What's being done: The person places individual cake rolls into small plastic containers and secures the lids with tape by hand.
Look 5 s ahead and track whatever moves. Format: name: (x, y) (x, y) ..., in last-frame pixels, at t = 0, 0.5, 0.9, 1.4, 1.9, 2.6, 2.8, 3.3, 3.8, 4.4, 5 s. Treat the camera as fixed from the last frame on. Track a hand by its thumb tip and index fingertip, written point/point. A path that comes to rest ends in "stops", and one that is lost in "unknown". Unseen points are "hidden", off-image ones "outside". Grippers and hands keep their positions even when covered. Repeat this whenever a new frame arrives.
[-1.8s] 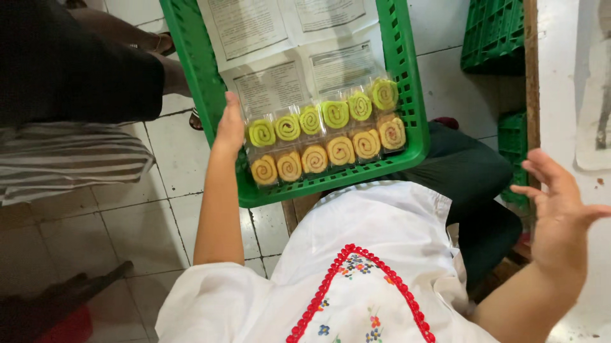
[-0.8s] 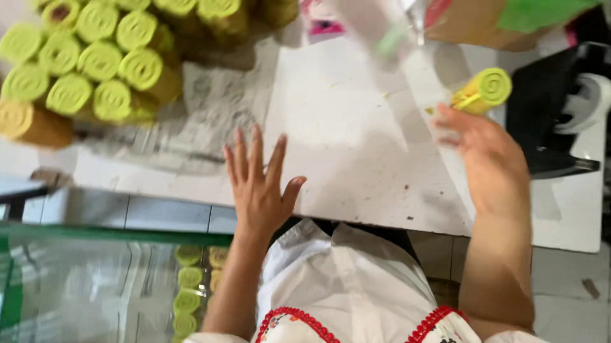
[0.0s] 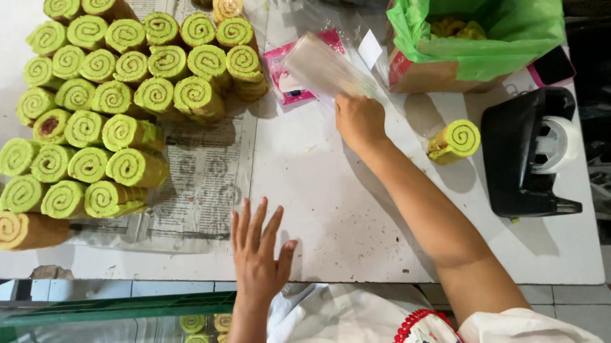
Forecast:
green cake roll slice: (462, 137) (462, 137) (462, 137) (465, 134) (464, 144) (335, 244) (332, 239) (323, 236) (327, 244) (337, 253) (342, 253)
clear plastic wrapper: (329, 74) (336, 78) (334, 231) (324, 252) (325, 254) (327, 250) (326, 248) (326, 238) (337, 238) (337, 251) (344, 249)
left hand: (294, 241)/(281, 209) (280, 244)/(283, 217) (308, 240)/(328, 211) (299, 249)/(333, 222) (293, 248)/(332, 216) (280, 251)/(326, 214) (265, 256)/(319, 211) (324, 246)/(310, 215) (332, 255)/(306, 215) (353, 269)/(322, 219) (345, 264)/(319, 214)
right hand: (347, 107)/(345, 114) (361, 106)/(342, 88) (343, 275)/(332, 251) (457, 158)/(464, 111) (454, 162)/(489, 115) (321, 300)/(345, 234) (310, 289)/(321, 269) (332, 257)/(350, 245) (366, 233)/(368, 241) (341, 303)/(357, 268) (348, 258)/(351, 249)

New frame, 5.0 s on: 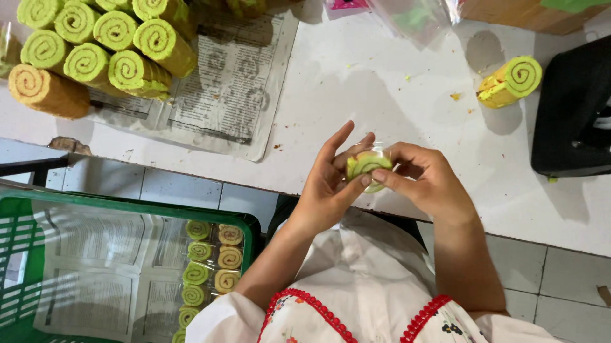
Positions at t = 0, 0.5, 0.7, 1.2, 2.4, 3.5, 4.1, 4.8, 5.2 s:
green cake roll slice: (368, 169) (382, 160) (386, 160) (398, 156) (410, 163) (390, 162) (367, 102) stops
clear plastic wrapper: (370, 166) (382, 164) (387, 163) (398, 156) (411, 161) (391, 162) (367, 104) stops
clear plastic wrapper: hidden hidden hidden hidden hidden hidden hidden outside (359, 136)
left hand: (370, 179)/(351, 125) (368, 170)/(344, 128) (374, 169)/(350, 128) (388, 165)/(373, 127) (403, 173)/(387, 128) (382, 174)/(361, 129) (309, 137)/(294, 115) (307, 128)/(309, 107) (336, 141)/(345, 116)
right hand: (372, 177)/(376, 169) (385, 171)/(390, 167) (389, 168)/(395, 167) (538, 155)/(554, 138) (576, 188)/(576, 188) (394, 170)/(419, 123) (389, 35)/(398, 9) (407, 20)/(408, 19) (376, 166)/(375, 135)

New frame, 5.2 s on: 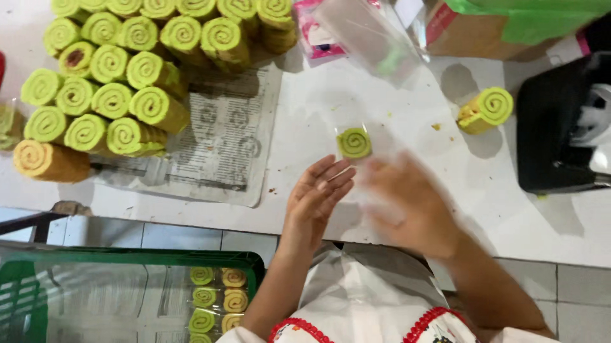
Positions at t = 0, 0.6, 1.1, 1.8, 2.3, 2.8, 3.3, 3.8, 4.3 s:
green cake roll slice: (495, 105) (496, 101) (372, 183) (355, 187) (348, 193) (356, 195) (361, 201) (369, 196) (370, 195)
clear plastic wrapper: (348, 181) (340, 191) (353, 193) (356, 190) (363, 184) (355, 193) (361, 198) (369, 198) (370, 198)
left hand: (327, 187)/(333, 160) (345, 198)/(346, 169) (353, 221)/(357, 164) (348, 192)/(345, 168) (346, 198)/(339, 171) (365, 203)/(355, 175) (365, 213)/(351, 170) (358, 209)/(340, 169) (358, 204)/(329, 167)
right hand: (368, 208)/(363, 179) (487, 117)/(500, 76) (356, 199)/(393, 152) (398, 193)/(389, 170) (395, 184)/(395, 197) (361, 235)/(374, 213) (377, 206)/(380, 185) (378, 202)/(387, 192) (377, 197)/(383, 183)

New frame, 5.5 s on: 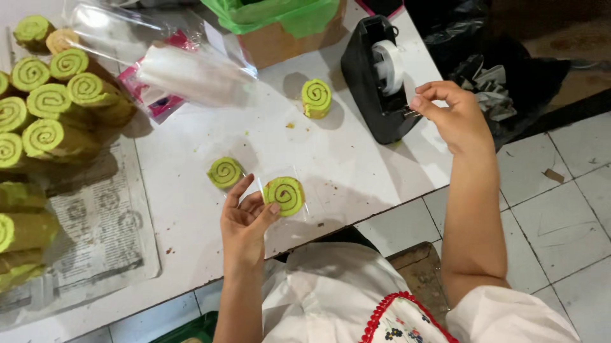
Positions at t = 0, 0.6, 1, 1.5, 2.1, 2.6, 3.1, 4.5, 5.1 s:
green cake roll slice: (284, 195) (292, 199) (281, 206) (270, 210) (223, 162) stops
green cake roll slice: (316, 94) (316, 94) (316, 94) (316, 94) (316, 94) (316, 94) (316, 94) (318, 90) (273, 158)
clear plastic wrapper: (284, 196) (293, 199) (282, 209) (271, 213) (224, 164) stops
clear plastic wrapper: hidden hidden hidden hidden hidden (193, 72) (199, 73) (220, 216) (225, 225)
left hand: (276, 206)/(252, 178) (285, 209)/(255, 182) (279, 218)/(246, 191) (260, 227)/(228, 200) (186, 231)/(165, 219) (178, 229)/(165, 217) (174, 226)/(170, 213) (219, 233)/(220, 199) (232, 234)/(230, 197)
right hand: (414, 99)/(417, 106) (407, 143)/(408, 144) (281, 220)/(259, 175) (268, 221)/(278, 164) (236, 133)/(235, 108) (223, 98)/(232, 99) (231, 94)/(236, 95) (320, 112)/(300, 78) (275, 178)/(265, 147)

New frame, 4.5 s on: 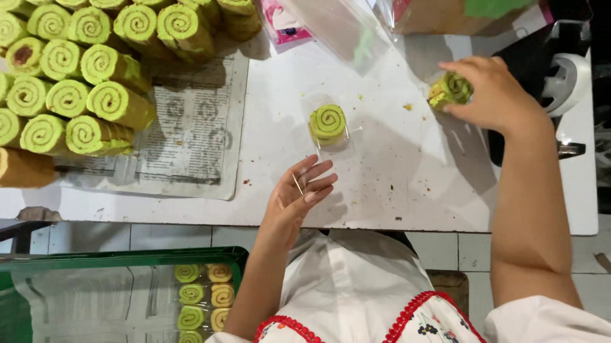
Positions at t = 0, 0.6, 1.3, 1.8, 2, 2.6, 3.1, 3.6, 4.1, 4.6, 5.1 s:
green cake roll slice: (456, 86) (400, 142) (329, 175) (321, 179) (321, 184) (325, 187) (328, 190) (326, 184) (334, 179) (345, 177) (368, 182)
clear plastic wrapper: (315, 176) (318, 187) (315, 191) (321, 182) (326, 182) (324, 182) (328, 190) (326, 184) (334, 181) (346, 179) (372, 180)
left hand: (314, 193)/(316, 159) (327, 200)/(327, 161) (268, 209)/(321, 162) (316, 184)/(315, 163) (315, 186)/(313, 165) (322, 193)/(301, 168) (330, 197)/(303, 163) (324, 188)/(293, 155) (323, 185)/(290, 156) (350, 193)/(308, 154) (368, 191)/(344, 150)
right hand: (447, 110)/(441, 65) (391, 162)/(398, 128) (306, 221)/(310, 212) (332, 188)/(349, 192) (360, 170)/(379, 135) (340, 196)/(340, 195) (341, 191)/(358, 194) (333, 189)/(337, 176) (339, 180)/(343, 173) (348, 180)/(357, 172) (558, 139)/(553, 143)

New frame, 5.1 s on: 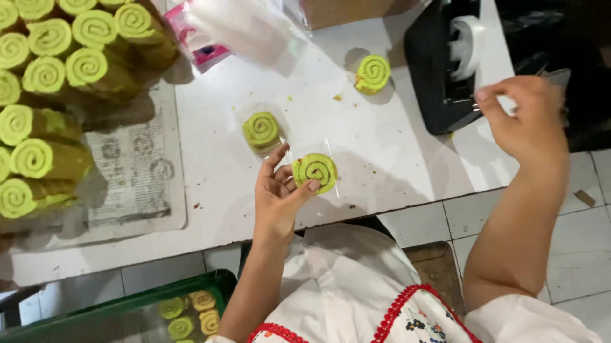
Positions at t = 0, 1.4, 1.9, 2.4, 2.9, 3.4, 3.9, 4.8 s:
green cake roll slice: (315, 173) (302, 179) (285, 172) (256, 119) stops
green cake roll slice: (373, 71) (373, 71) (373, 71) (373, 71) (373, 71) (373, 71) (375, 68) (279, 174)
clear plastic wrapper: (318, 171) (302, 181) (285, 172) (256, 124) stops
clear plastic wrapper: hidden hidden hidden hidden (249, 20) (234, 127) (241, 185) (265, 190)
left hand: (315, 183)/(288, 148) (308, 191)/(270, 154) (291, 189)/(252, 156) (235, 178)/(216, 162) (230, 171)/(217, 157) (197, 204)/(234, 152) (250, 203)/(248, 163) (277, 217)/(278, 157)
right hand: (481, 92)/(480, 97) (310, 186)/(295, 141) (294, 173)/(294, 129) (272, 63)/(276, 47) (270, 57)/(275, 54) (249, 134)/(258, 139) (371, 93)/(366, 41) (274, 189)/(273, 157)

